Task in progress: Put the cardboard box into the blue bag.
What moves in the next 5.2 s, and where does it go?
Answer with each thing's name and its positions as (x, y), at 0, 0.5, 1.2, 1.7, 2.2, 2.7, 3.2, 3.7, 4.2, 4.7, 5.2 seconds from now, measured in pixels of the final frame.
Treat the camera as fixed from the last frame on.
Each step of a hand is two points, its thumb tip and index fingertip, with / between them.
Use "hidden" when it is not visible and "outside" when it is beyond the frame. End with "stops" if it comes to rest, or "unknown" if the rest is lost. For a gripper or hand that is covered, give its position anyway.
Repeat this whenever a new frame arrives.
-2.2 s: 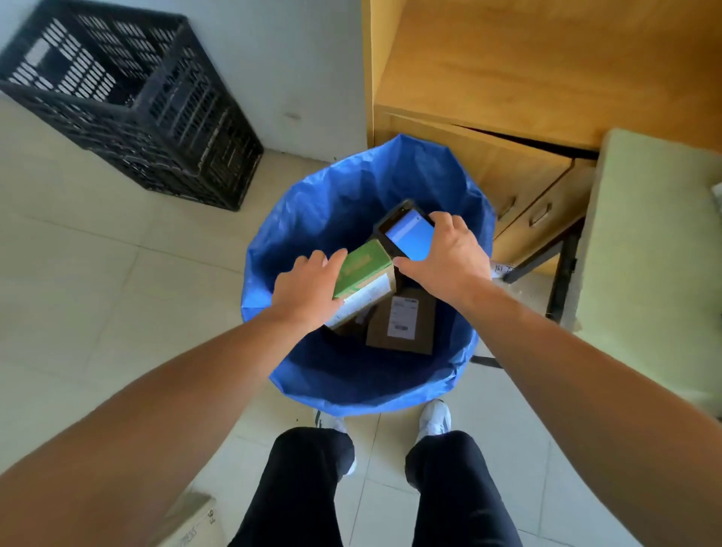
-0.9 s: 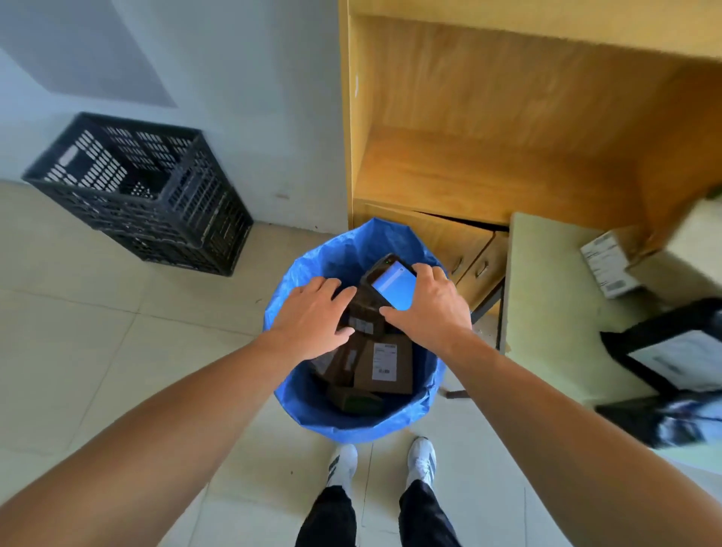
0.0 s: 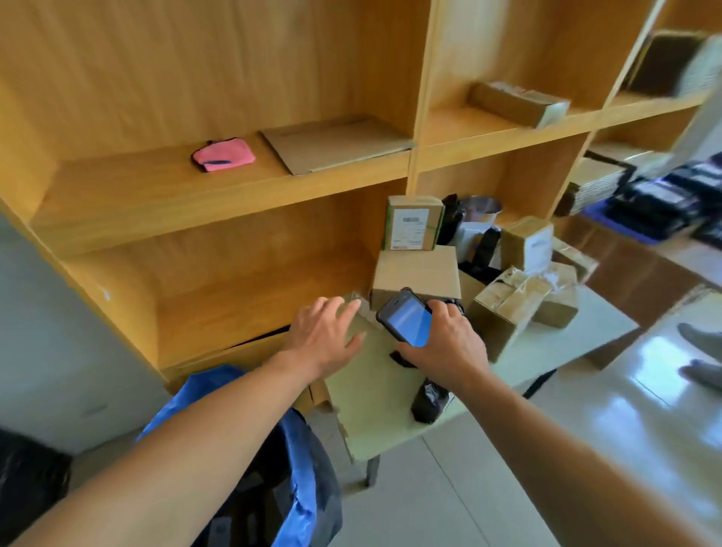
handheld scanner with blue screen: (408, 319) (486, 284) (467, 241) (460, 236) (461, 229) (461, 235) (462, 236) (438, 234) (348, 278) (213, 359) (188, 397)
small cardboard box with green print: (413, 223) (413, 223) (413, 223) (417, 219) (420, 205) (424, 199) (423, 199) (399, 217) (309, 274) (98, 407) (74, 448)
left hand: (364, 328)/(356, 296) (437, 276)/(429, 244) (409, 222)/(414, 194) (395, 215)/(404, 193) (405, 205)/(405, 187) (407, 198)/(405, 178) (404, 201)/(403, 181) (379, 220)/(375, 203) (275, 295)/(265, 277) (92, 426)/(79, 400) (96, 478)/(82, 450)
right hand: (396, 340)/(429, 302) (477, 300)/(503, 270) (460, 252)/(480, 231) (455, 246)/(470, 228) (455, 239)/(473, 222) (456, 246)/(474, 237) (455, 247)/(475, 234) (433, 244)/(451, 223) (348, 293)/(358, 270) (205, 385)/(228, 340) (175, 422)/(204, 377)

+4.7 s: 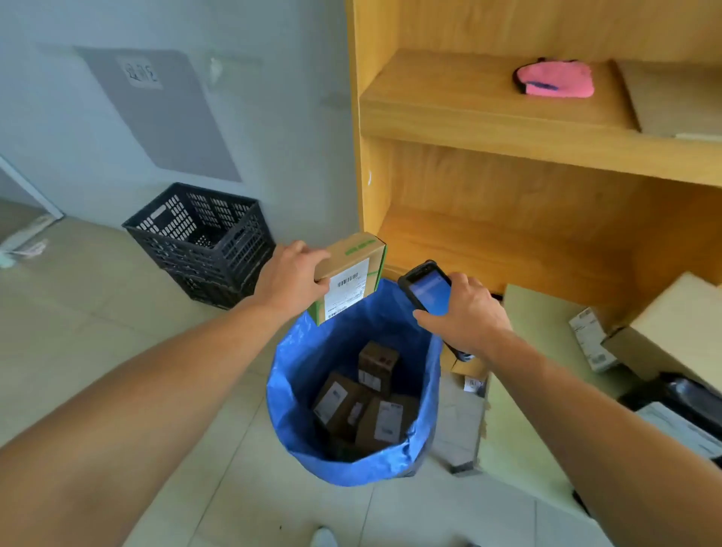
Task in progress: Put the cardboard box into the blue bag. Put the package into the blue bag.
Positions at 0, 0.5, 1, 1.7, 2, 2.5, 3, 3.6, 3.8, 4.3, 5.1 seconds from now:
handheld scanner with blue screen: (431, 291) (387, 304) (395, 316) (407, 319) (406, 314) (402, 311) (469, 402) outside outside outside outside
small cardboard box with green print: (349, 277) (328, 306) (368, 348) (398, 418) stops
left hand: (327, 281)/(328, 255) (307, 313)/(308, 288) (349, 353)/(355, 330) (391, 362)/(390, 340) (384, 352)/(384, 328) (358, 307)/(358, 277) (399, 356)/(408, 309) (618, 483)/(630, 420) (659, 450)/(673, 400) (691, 426)/outside (703, 416)/(713, 382)
right hand: (414, 309)/(451, 282) (370, 317)/(406, 296) (381, 324)/(409, 308) (395, 327)/(422, 311) (392, 323)/(424, 307) (381, 323)/(427, 304) (437, 410)/(501, 400) outside outside outside outside

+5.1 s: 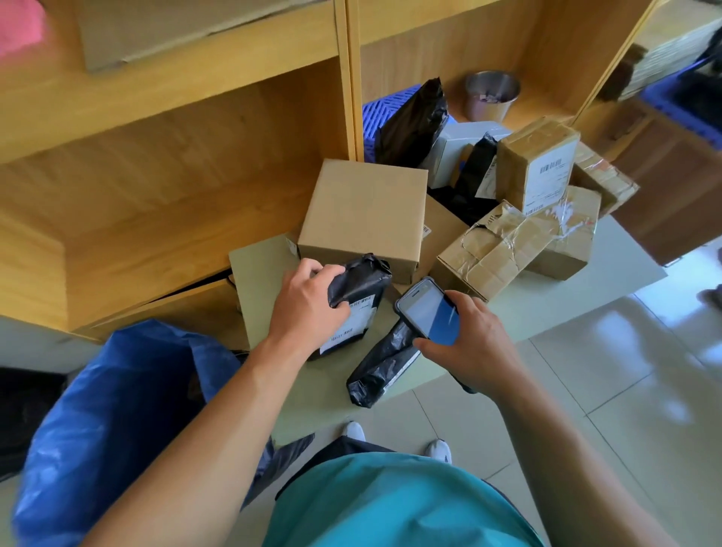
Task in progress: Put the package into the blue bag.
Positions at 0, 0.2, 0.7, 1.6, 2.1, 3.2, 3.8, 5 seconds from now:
handheld scanner with blue screen: (430, 314) (414, 318) (430, 321) (396, 318) (211, 459) outside (61, 440) (145, 413)
squat black plastic package: (352, 302) (336, 294) (342, 279) (316, 332) (184, 446) outside (38, 466) (206, 430)
left hand: (342, 301)/(338, 266) (331, 287)/(315, 254) (338, 279)/(315, 236) (315, 339)/(272, 298) (143, 490)/(65, 467) outside outside (131, 446)/(94, 427)
right hand: (412, 339)/(446, 289) (402, 346)/(429, 290) (418, 352)/(442, 290) (393, 355)/(404, 279) (204, 513)/(222, 403) outside/(5, 425) (43, 470)/(78, 411) (131, 438)/(156, 393)

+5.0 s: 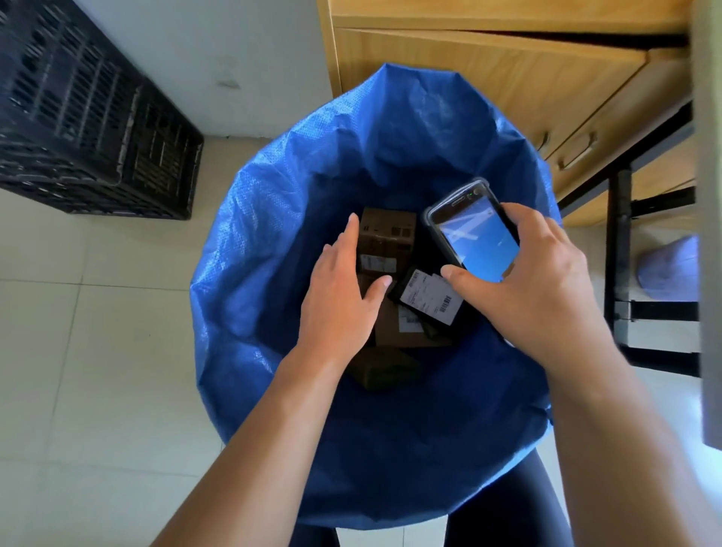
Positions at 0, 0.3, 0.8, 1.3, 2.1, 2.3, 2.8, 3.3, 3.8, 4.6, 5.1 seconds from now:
left hand: (387, 274)/(348, 210) (380, 273)/(337, 201) (491, 165)/outside unknown
right hand: (445, 267)/(499, 207) (453, 276)/(518, 202) unknown

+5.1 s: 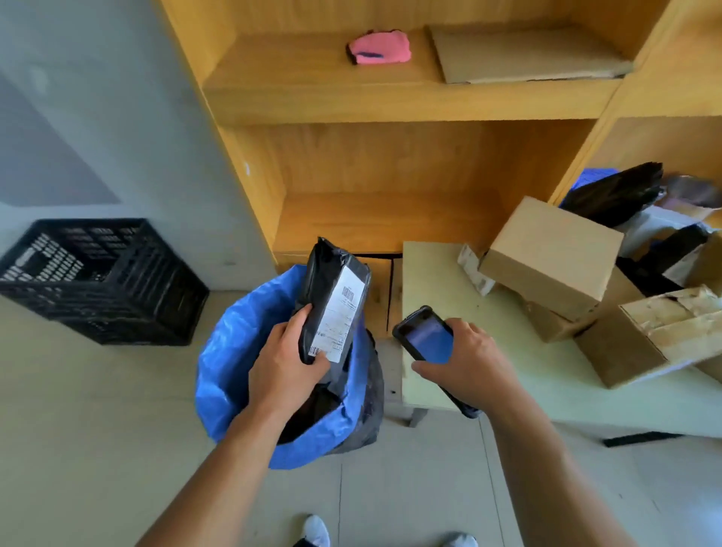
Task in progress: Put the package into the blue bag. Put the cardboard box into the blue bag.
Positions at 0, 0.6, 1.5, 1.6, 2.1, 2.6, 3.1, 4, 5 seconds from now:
handheld scanner with blue screen: (429, 338) (261, 331) (291, 315) (288, 317) (297, 322) (289, 313) (291, 262) (675, 384) outside
long black plastic package: (334, 302) (161, 334) (247, 332) (252, 341) (262, 334) (262, 334) hidden hidden hidden
taped cardboard box with torn top: (654, 336) (654, 336) (654, 336) (654, 336) (654, 336) (654, 336) (654, 336) (654, 336) (673, 343)
left hand: (325, 355)/(311, 305) (163, 376)/(139, 338) (246, 358)/(237, 337) (255, 362)/(245, 347) (262, 343)/(259, 324) (247, 341)/(244, 322) (249, 266)/(250, 242) (570, 302)/(585, 265) outside
right hand: (413, 360)/(444, 325) (241, 352)/(280, 308) (278, 328)/(303, 302) (277, 329)/(300, 305) (287, 335)/(306, 310) (277, 326)/(300, 300) (271, 275)/(311, 247) (639, 390)/outside outside

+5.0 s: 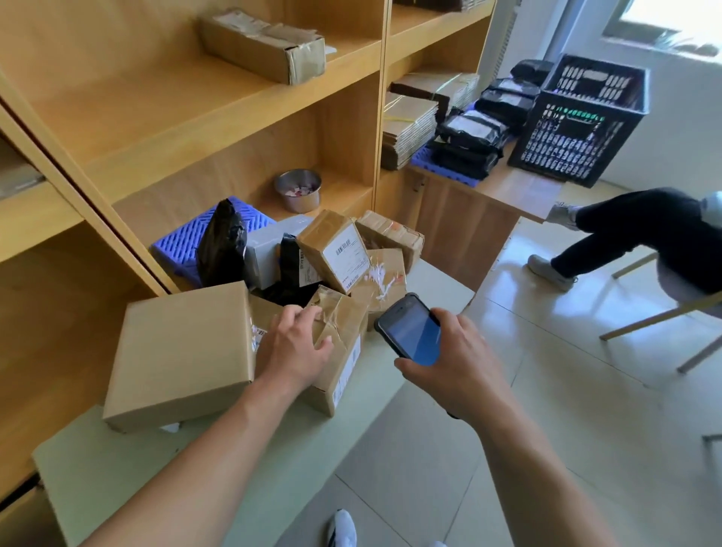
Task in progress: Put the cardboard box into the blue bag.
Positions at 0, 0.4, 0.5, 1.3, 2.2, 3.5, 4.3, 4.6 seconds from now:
handheld scanner with blue screen: (411, 330) (410, 309) (410, 304) (391, 277) (383, 278) outside outside outside
taped cardboard box with torn top: (332, 347) (339, 330) (340, 328) (334, 286) (292, 236) hidden outside outside
left hand: (328, 339)/(318, 312) (350, 350)/(317, 321) (352, 353)/(316, 321) (330, 326)/(270, 280) (299, 301)/(211, 256) unknown
right hand: (397, 357)/(427, 311) (403, 328)/(418, 291) (404, 322)/(417, 287) (389, 299)/(395, 256) (382, 298)/(388, 264) outside outside outside

